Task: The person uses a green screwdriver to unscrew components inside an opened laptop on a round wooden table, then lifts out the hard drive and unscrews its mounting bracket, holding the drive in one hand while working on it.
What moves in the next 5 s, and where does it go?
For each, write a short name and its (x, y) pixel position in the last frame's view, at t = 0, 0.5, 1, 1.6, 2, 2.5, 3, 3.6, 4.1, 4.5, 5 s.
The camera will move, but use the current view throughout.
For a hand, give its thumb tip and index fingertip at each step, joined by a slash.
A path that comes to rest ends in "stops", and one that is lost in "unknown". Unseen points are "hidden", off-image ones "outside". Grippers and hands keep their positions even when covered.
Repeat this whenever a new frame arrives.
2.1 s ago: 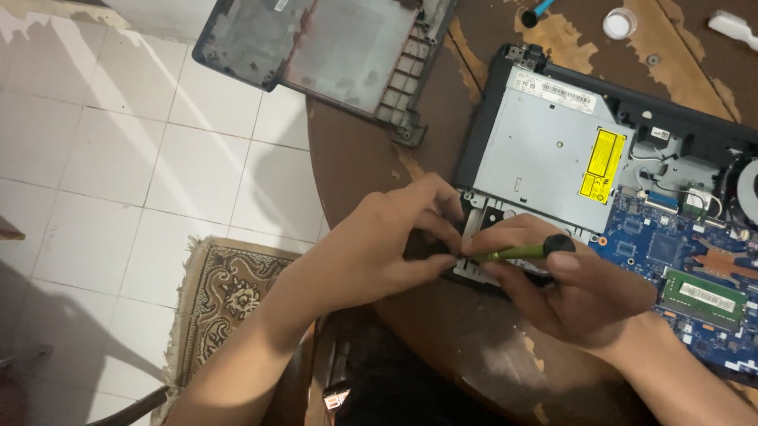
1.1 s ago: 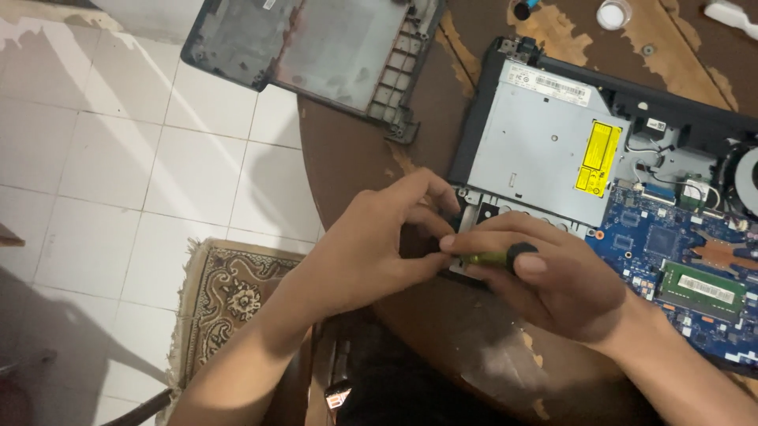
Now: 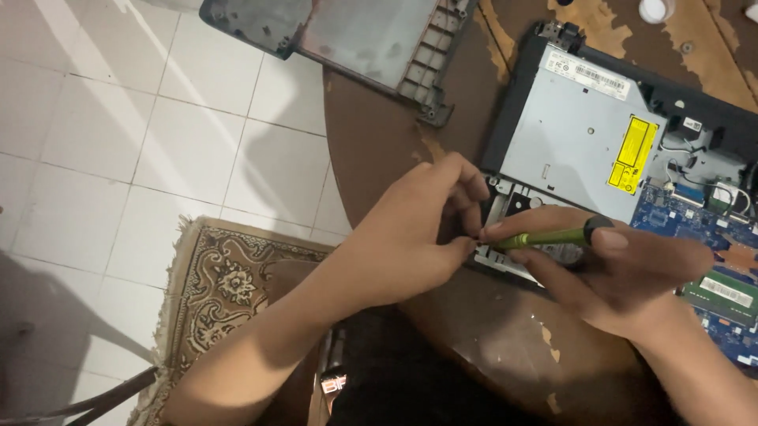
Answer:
left hand: (467, 241)/(481, 204) (468, 258)/(490, 208) (484, 266)/(506, 210) (483, 263)/(514, 208) (486, 269)/(514, 198) (485, 265)/(508, 200) (490, 267)/(506, 206) (475, 258)/(474, 246) (475, 241)/(475, 223) (467, 236)/(469, 219) (472, 239)/(471, 216)
right hand: (587, 241)/(501, 234) (518, 258)/(587, 220) (518, 255)/(591, 222) (515, 255)/(591, 222) (519, 263)/(583, 229) (541, 262)/(583, 234) (531, 269)/(578, 242) (538, 268)/(568, 252) (534, 264)/(568, 247) (545, 258)/(516, 237) (560, 246)/(507, 233)

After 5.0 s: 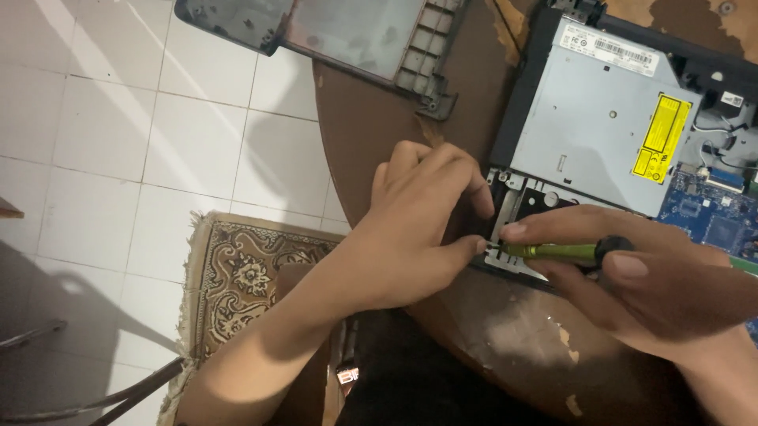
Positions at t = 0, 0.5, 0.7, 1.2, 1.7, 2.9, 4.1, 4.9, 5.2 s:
green screwdriver with black cap: (561, 251) (557, 266) (558, 258) (566, 252) (584, 249) (590, 261) (570, 254) outside outside
left hand: (482, 243)/(480, 219) (483, 243)/(476, 218) (482, 244)/(478, 220) (482, 242)/(485, 218) (508, 257)/(501, 243) (487, 256)/(494, 242) (497, 241)/(494, 239) (747, 183)/(749, 174) outside
right hand: (580, 251)/(521, 235) (517, 284)/(583, 277) (573, 266)/(531, 250) (615, 254)/(522, 234) (570, 262)/(623, 248) (600, 291)/(580, 230) (601, 275)/(557, 225) outside outside

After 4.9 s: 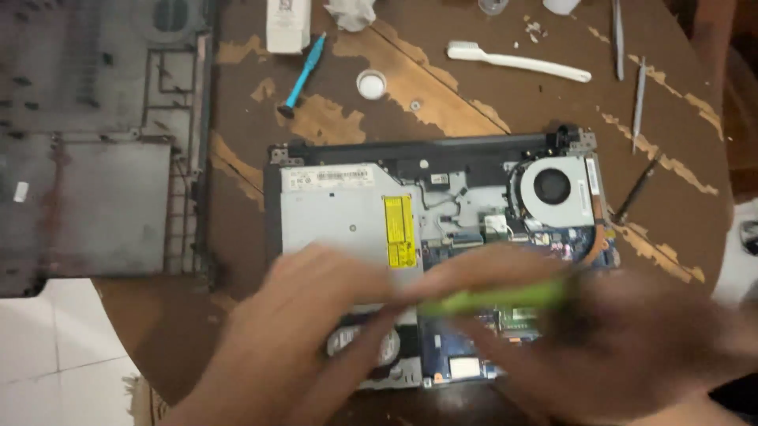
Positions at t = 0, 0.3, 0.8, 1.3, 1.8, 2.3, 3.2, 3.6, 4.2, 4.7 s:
green screwdriver with black cap: (497, 298) (623, 102) (593, 115) (590, 138) (595, 149) (597, 139) (601, 143) (604, 149) (600, 153) (581, 124)
left hand: (391, 317)/(392, 306) (536, 153)/(539, 129) (511, 150)/(530, 123) (497, 151)/(518, 125) (475, 149)/(509, 131) (465, 152)/(481, 153) (486, 169)/(490, 174) (492, 166)/(477, 194) (492, 169)/(489, 188) (499, 195)/(500, 188)
right hand: (475, 320)/(427, 283) (581, 145)/(616, 103) (570, 154)/(632, 76) (563, 162)/(569, 143) (567, 163)/(552, 154) (556, 155)/(551, 147) (556, 161)/(560, 152) (559, 165)/(565, 146) (558, 167)/(570, 142) (556, 165)/(627, 94)

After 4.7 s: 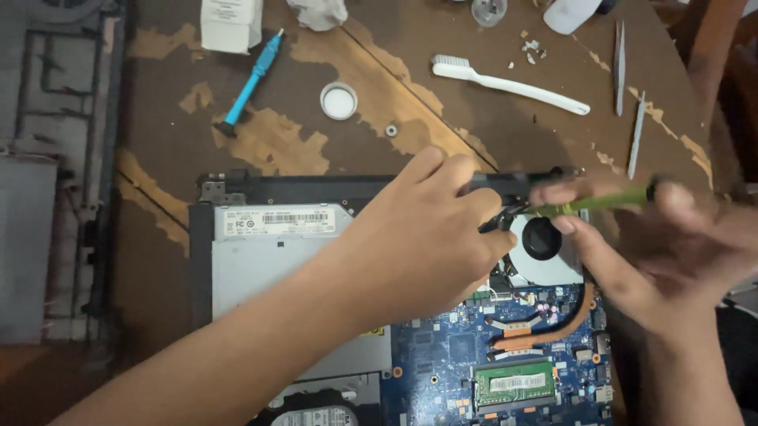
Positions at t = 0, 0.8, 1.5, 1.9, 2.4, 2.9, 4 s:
green screwdriver with black cap: (592, 202) (595, 214) (614, 200) (590, 203) (575, 234) (553, 246) (492, 373)
left hand: (479, 255)/(481, 248) (483, 254)/(474, 256) (352, 353)/(357, 256) (351, 362)/(342, 253) (360, 353)/(336, 259) (369, 347)/(346, 255) (351, 377)/(365, 254)
right hand: (550, 235)/(668, 192) (543, 229)/(642, 192) (612, 195)/(603, 178) (606, 175)/(594, 162) (601, 234)/(577, 196) (519, 310)/(534, 252) (517, 379)/(481, 385)

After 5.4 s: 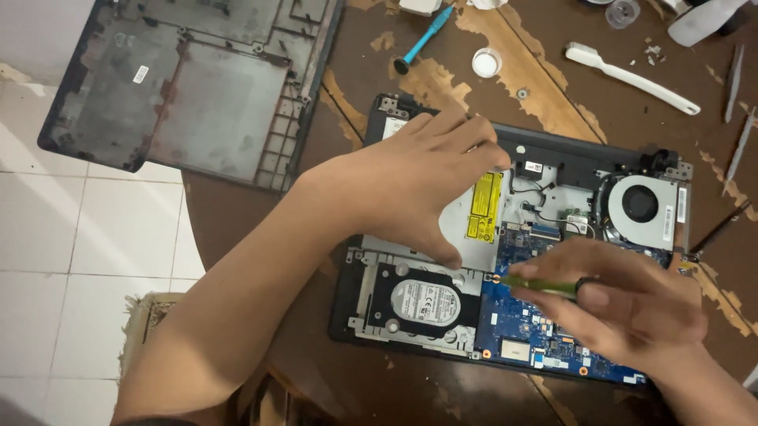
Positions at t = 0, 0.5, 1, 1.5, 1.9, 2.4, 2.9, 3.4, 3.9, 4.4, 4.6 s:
green screwdriver with black cap: (545, 285) (546, 284) (543, 280) (544, 281) (555, 274) (538, 280) (544, 271) (563, 258) (549, 239) (504, 258) (508, 249)
right hand: (534, 309)/(593, 290) (529, 311)/(581, 292) (529, 307)/(584, 283) (529, 311)/(588, 286) (539, 305)/(596, 281) (527, 297)/(586, 284) (526, 303)/(586, 265) (550, 290)/(618, 238) (558, 274)/(526, 271) (502, 295)/(501, 275) (504, 292)/(502, 276)

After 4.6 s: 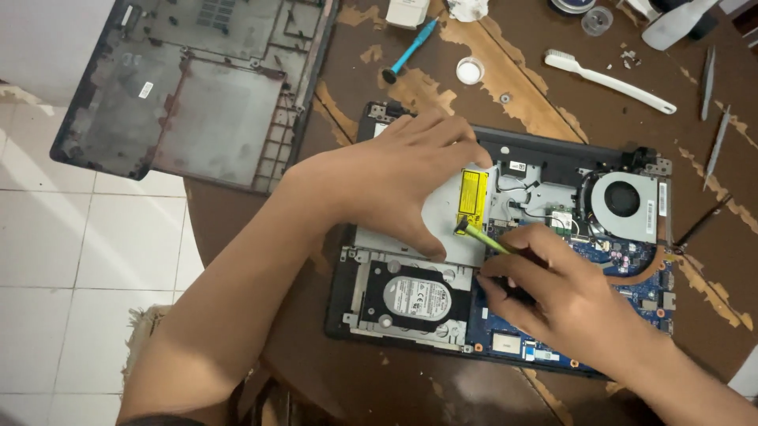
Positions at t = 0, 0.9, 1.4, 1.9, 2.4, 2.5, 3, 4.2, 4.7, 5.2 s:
green screwdriver with black cap: (491, 243) (491, 256) (493, 240) (495, 241) (520, 236) (491, 249) (483, 243) (563, 192) stops
left hand: (438, 263)/(485, 169) (439, 263)/(484, 167) (436, 264)/(479, 170) (435, 265)/(483, 167) (437, 265)/(486, 166) (437, 263)/(485, 167) (434, 262)/(484, 170) (424, 336)/(450, 304) (410, 327)/(436, 312) (431, 336)/(467, 327)
right hand: (489, 285)/(487, 269) (493, 296)/(487, 271) (483, 284)/(488, 270) (487, 284)/(488, 269) (528, 265)/(499, 259) (503, 285)/(482, 270) (485, 285)/(487, 262) (552, 230)/(544, 213) (554, 223)/(545, 206) (551, 224)/(542, 205)

